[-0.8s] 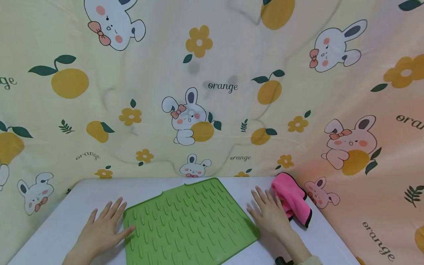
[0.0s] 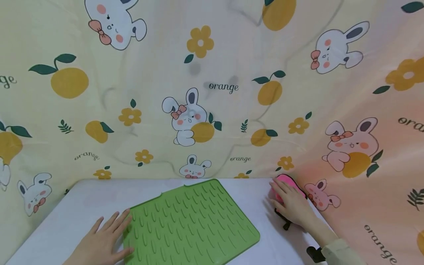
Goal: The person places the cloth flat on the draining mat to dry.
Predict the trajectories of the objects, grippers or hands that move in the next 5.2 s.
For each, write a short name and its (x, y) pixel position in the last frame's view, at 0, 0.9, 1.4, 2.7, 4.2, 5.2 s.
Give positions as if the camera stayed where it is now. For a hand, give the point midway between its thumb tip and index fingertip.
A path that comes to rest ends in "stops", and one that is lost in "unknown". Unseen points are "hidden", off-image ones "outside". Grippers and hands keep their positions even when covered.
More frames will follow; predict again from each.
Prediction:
pink cloth with black trim: (291, 194) (288, 198) (287, 196) (276, 186) (200, 207) (193, 219)
left hand: (139, 233) (139, 248) (140, 248) (139, 250) (182, 200) (184, 225)
right hand: (274, 191) (279, 210) (279, 209) (276, 184) (204, 207) (194, 239)

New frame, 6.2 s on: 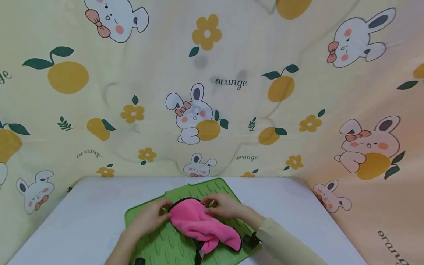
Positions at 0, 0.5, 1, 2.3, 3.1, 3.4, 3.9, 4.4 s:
pink cloth with black trim: (202, 225) (201, 225) (204, 220) (213, 219) (213, 220) (213, 220) (208, 219) (202, 219)
left hand: (177, 210) (177, 210) (178, 201) (187, 216) (189, 221) (188, 219) (170, 209) (158, 210)
right hand: (207, 208) (205, 209) (213, 193) (229, 197) (223, 215) (225, 212) (228, 206) (222, 218)

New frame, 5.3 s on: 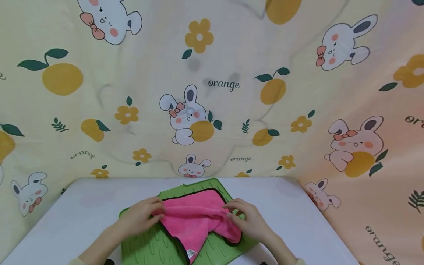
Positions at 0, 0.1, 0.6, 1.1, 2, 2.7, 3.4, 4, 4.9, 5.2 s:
left hand: (170, 216) (176, 218) (198, 238) (197, 249) (176, 228) (173, 226) (178, 238) (177, 240) (184, 260) outside
right hand: (229, 211) (232, 213) (235, 227) (232, 236) (236, 206) (234, 205) (232, 224) (230, 227) (240, 235) (242, 240)

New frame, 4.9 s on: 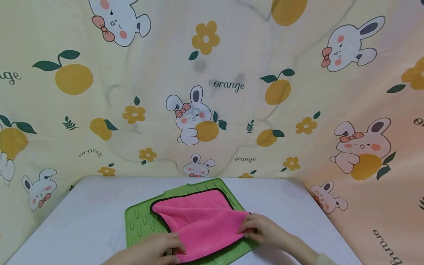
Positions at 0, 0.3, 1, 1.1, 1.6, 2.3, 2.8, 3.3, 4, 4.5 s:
left hand: (188, 258) outside (188, 254) (187, 247) (171, 210) (162, 207) (163, 208) (158, 204) (158, 203) (160, 206)
right hand: (244, 235) (246, 240) (241, 223) (239, 216) (230, 195) (227, 199) (227, 198) (226, 190) stops

